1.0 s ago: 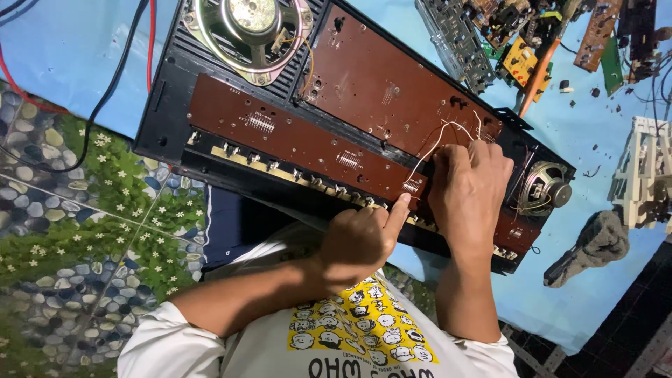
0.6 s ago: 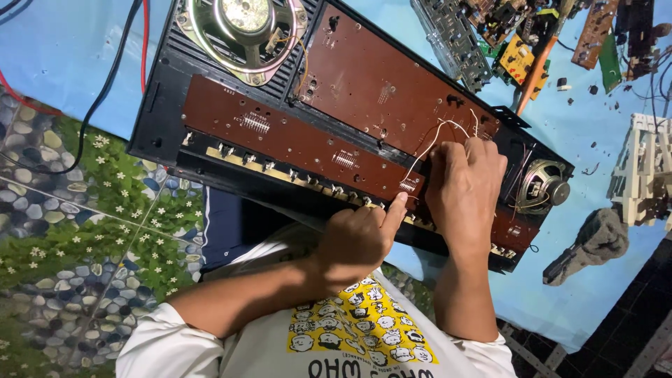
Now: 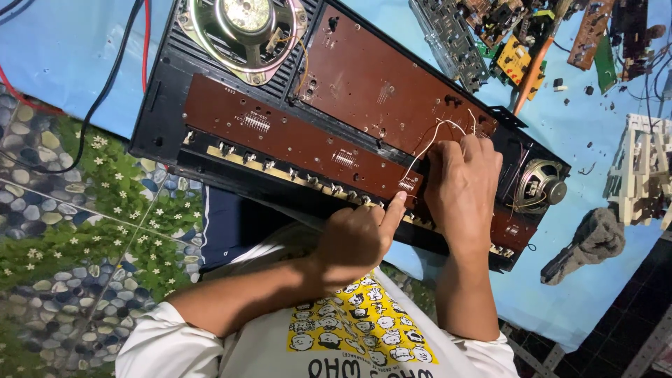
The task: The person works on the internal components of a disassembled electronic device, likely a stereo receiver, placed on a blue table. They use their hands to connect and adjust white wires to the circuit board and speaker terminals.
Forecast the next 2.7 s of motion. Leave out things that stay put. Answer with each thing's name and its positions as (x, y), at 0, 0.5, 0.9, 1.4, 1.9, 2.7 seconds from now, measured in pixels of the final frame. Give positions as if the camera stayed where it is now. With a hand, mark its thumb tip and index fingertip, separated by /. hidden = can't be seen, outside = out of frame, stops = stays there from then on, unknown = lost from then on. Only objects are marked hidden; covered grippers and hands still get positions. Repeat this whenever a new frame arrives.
thin white wires: (442, 125) (445, 122) (442, 123) (444, 126) (444, 129) (451, 154)
left hand: (395, 214)/(402, 192) (393, 214)/(404, 191) (392, 214)/(402, 192) (394, 209)/(402, 193) (396, 208)/(400, 198) (386, 217)/(393, 205)
right hand: (441, 155)/(435, 151) (431, 151)/(435, 153) (428, 151)/(436, 150) (424, 156)/(439, 158) (428, 157)/(433, 157) (484, 177)/(475, 162)

